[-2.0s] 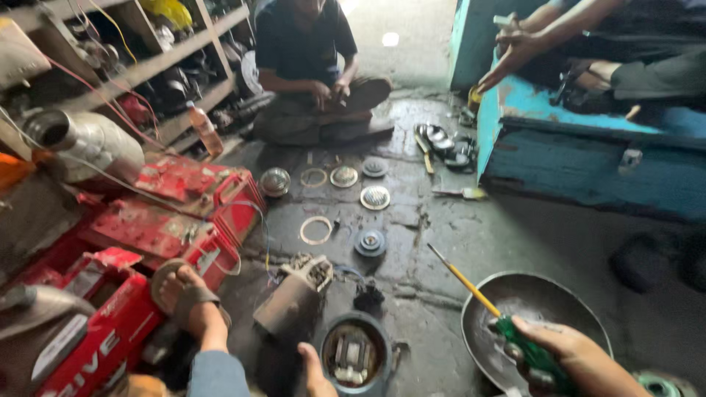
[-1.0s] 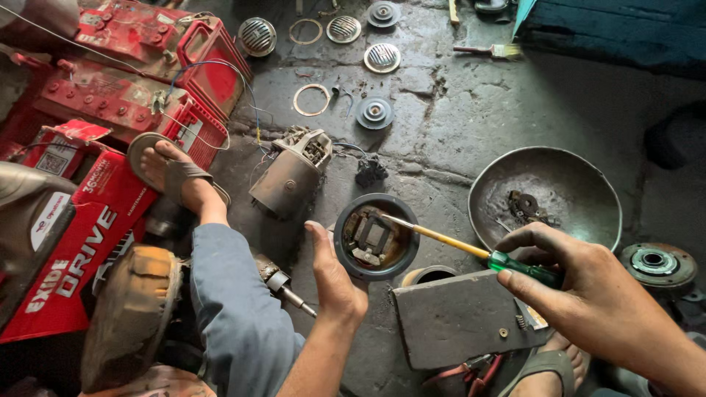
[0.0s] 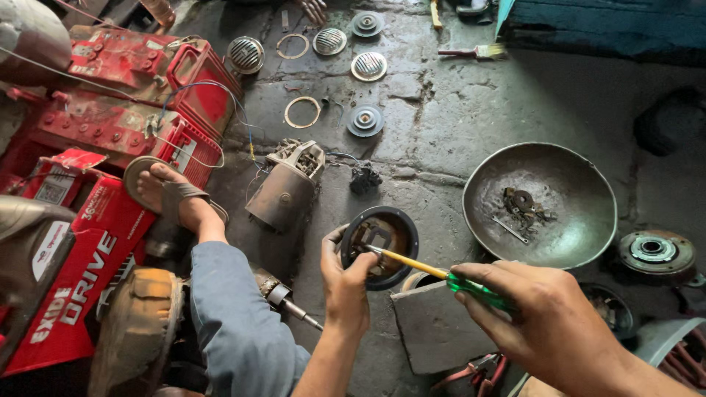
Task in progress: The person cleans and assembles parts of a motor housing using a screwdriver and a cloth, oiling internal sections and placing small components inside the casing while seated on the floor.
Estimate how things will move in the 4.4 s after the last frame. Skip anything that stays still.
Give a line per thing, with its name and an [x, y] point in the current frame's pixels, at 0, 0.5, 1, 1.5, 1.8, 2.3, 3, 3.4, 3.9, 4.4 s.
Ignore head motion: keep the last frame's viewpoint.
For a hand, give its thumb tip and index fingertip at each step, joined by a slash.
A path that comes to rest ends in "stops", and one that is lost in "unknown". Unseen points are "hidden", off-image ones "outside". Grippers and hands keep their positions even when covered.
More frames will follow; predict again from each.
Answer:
round dark metal housing with coil: [379, 247] [383, 249] [378, 250] [370, 243] [363, 243] [366, 243] [432, 291] [481, 322] [489, 313] [488, 310]
green-handled screwdriver with yellow shaft: [448, 277] [435, 278] [431, 278] [421, 282] [414, 285] [433, 294] [620, 251] [544, 307] [557, 297] [548, 294]
left hand: [368, 255]/[357, 229] [378, 246]/[357, 231] [371, 245]/[351, 233] [372, 240]/[347, 231] [366, 242]/[340, 233] [368, 245]/[344, 229] [404, 276]/[420, 256] [437, 327]/[469, 304] [450, 353]/[439, 252] [492, 372]/[493, 323]
right hand: [463, 303]/[456, 272] [444, 302]/[436, 274] [434, 290]/[439, 284] [436, 310]/[434, 286] [447, 324]/[428, 282] [425, 303]/[427, 289] [563, 273]/[562, 257] [527, 326]/[502, 293] [532, 304]/[519, 315] [526, 303]/[512, 312]

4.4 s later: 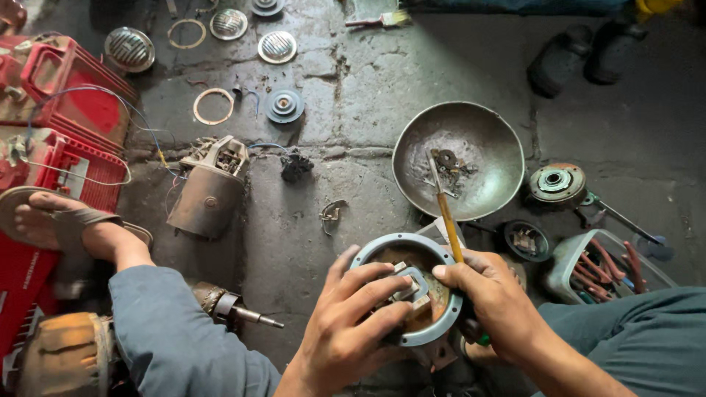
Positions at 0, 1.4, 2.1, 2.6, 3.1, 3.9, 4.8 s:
round dark metal housing with coil: [406, 289] [312, 259] [321, 261] [323, 260] [302, 262] [304, 261] [289, 241]
green-handled screwdriver with yellow shaft: [458, 256] [425, 309] [434, 310] [436, 302] [399, 303] [411, 323] [406, 279]
left hand: [416, 351]/[408, 305] [336, 264]/[316, 255] [343, 279]/[320, 260] [344, 278]/[322, 260] [320, 278]/[297, 266] [323, 277]/[295, 263] [314, 245]/[287, 239]
right hand: [441, 270]/[430, 282] [449, 333]/[427, 300] [443, 333]/[439, 299] [446, 324]/[441, 290] [435, 335]/[399, 297] [421, 313]/[391, 315] [408, 310]/[395, 272]

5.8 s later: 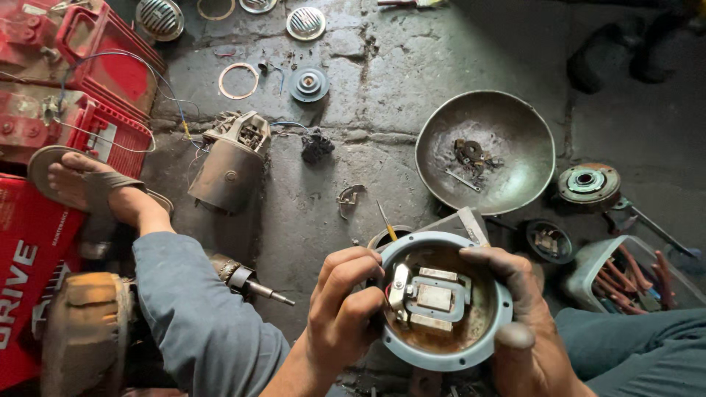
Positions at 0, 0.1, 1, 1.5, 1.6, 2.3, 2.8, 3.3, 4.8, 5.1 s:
round dark metal housing with coil: [443, 301] [439, 301] [426, 296] [417, 279] [415, 283] [416, 271] [389, 272] [378, 221] [398, 289] [347, 263]
small dark strip of sandpaper: hidden hidden hidden hidden hidden hidden hidden hidden [420, 266] [461, 238]
left hand: [399, 295]/[377, 291] [397, 291]/[376, 290] [385, 285]/[375, 268] [347, 246]/[396, 232] [353, 255]/[407, 249] [391, 251]/[394, 226] [352, 262]/[364, 234] [124, 127]/[120, 124] [347, 260]/[384, 246] [288, 256]/[318, 240]
right hand: [516, 316]/[471, 255] [507, 339]/[470, 261] [450, 316]/[477, 230] [452, 288]/[457, 217] [439, 289]/[433, 233] [452, 259]/[435, 211] [490, 236]/[497, 217] [458, 229]/[473, 213] [425, 266]/[421, 255] [468, 245]/[445, 228]

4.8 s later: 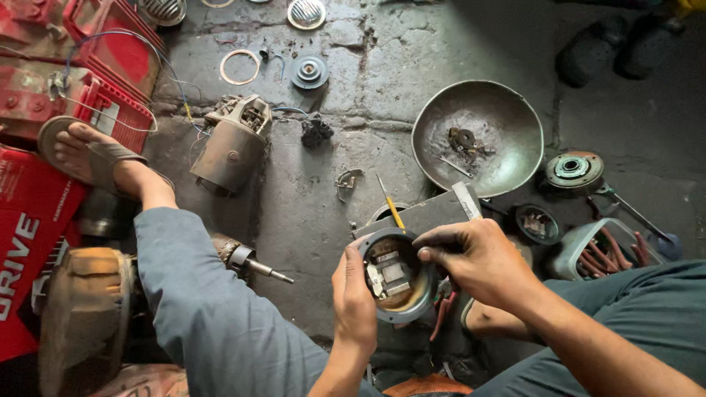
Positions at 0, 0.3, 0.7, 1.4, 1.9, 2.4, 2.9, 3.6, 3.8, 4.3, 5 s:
round dark metal housing with coil: [395, 276] [345, 254] [347, 262] [365, 272] [361, 273] [355, 271] [359, 272] [367, 274] [368, 275] [370, 275] [381, 277]
green-handled screwdriver with yellow shaft: [397, 218] [397, 218] [397, 218] [397, 218] [432, 268] [523, 324] [514, 303] [522, 301] [534, 304] [542, 299] [521, 299]
small dark strip of sandpaper: [417, 251] [454, 226] [431, 242] [439, 244] stops
left hand: [346, 247]/[381, 236] [287, 245]/[317, 232] [289, 243]/[325, 226] [321, 241]/[349, 233] [330, 232]/[349, 236] [330, 227]/[351, 236] [335, 230]/[355, 234] [351, 236]/[361, 236] [352, 235]/[364, 236] [350, 234]/[365, 236] [372, 244]/[380, 237]
right hand: [421, 254]/[417, 244] [462, 234]/[440, 219] [443, 253]/[429, 240] [447, 221]/[447, 202] [408, 279]/[422, 240] [474, 289]/[468, 263] [461, 284]/[457, 261] [461, 289]/[456, 269] [462, 294]/[458, 273] [463, 296]/[459, 273] [456, 287]/[450, 272]

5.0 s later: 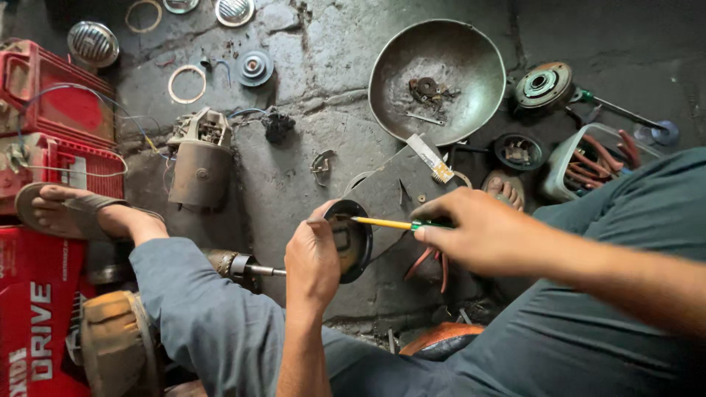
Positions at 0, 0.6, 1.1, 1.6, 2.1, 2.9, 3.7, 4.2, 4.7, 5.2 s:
round dark metal housing with coil: [344, 240] [345, 243] [344, 241] [344, 239] [345, 240] [349, 235] [368, 213] [372, 214] [378, 210] [360, 214]
green-handled screwdriver with yellow shaft: [411, 226] [408, 223] [393, 215] [391, 216] [390, 204] [397, 210] [462, 260] [470, 278] [474, 272] [418, 244]
left hand: [317, 212]/[339, 202] [316, 213]/[337, 203] [313, 211]/[335, 204] [306, 205]/[335, 206] [292, 210]/[341, 208] [326, 217]/[326, 213] [369, 237]/[356, 209] [375, 233]/[344, 179] [373, 234]/[355, 185] [336, 215]/[328, 184]
right hand: [418, 228]/[414, 215] [411, 229]/[405, 220] [427, 234]/[402, 209] [411, 234]/[394, 212] [396, 182]/[400, 170] [412, 216]/[402, 168] [473, 276]/[461, 272] [465, 294]/[467, 275] [488, 287]/[479, 265] [439, 259]/[449, 234]

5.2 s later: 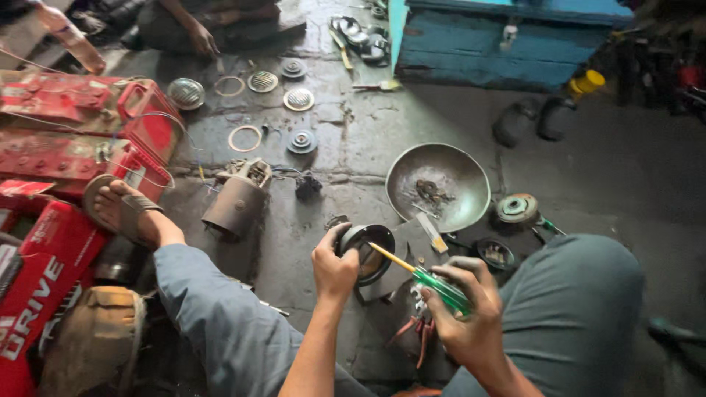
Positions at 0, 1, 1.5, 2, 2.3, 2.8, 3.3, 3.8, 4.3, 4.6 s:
round dark metal housing with coil: [366, 254] [341, 245] [343, 247] [345, 246] [342, 247] [343, 245] [339, 228] [351, 237] [317, 196] [328, 229]
green-handled screwdriver with yellow shaft: [415, 271] [342, 229] [336, 232] [343, 229] [337, 231] [345, 223] [321, 249] stops
left hand: [348, 248]/[348, 224] [296, 222]/[322, 249] [300, 222]/[326, 246] [300, 219]/[327, 244] [292, 223]/[317, 222] [292, 224]/[308, 222] [304, 211]/[307, 215] [305, 191]/[307, 198] [279, 171]/[281, 175] [292, 205]/[304, 220]
right hand: [427, 288]/[439, 267] [357, 240]/[355, 206] [361, 247]/[346, 211] [360, 240]/[348, 205] [355, 239]/[342, 197] [365, 229]/[355, 189] [343, 270]/[341, 238] [360, 243]/[352, 206] unknown

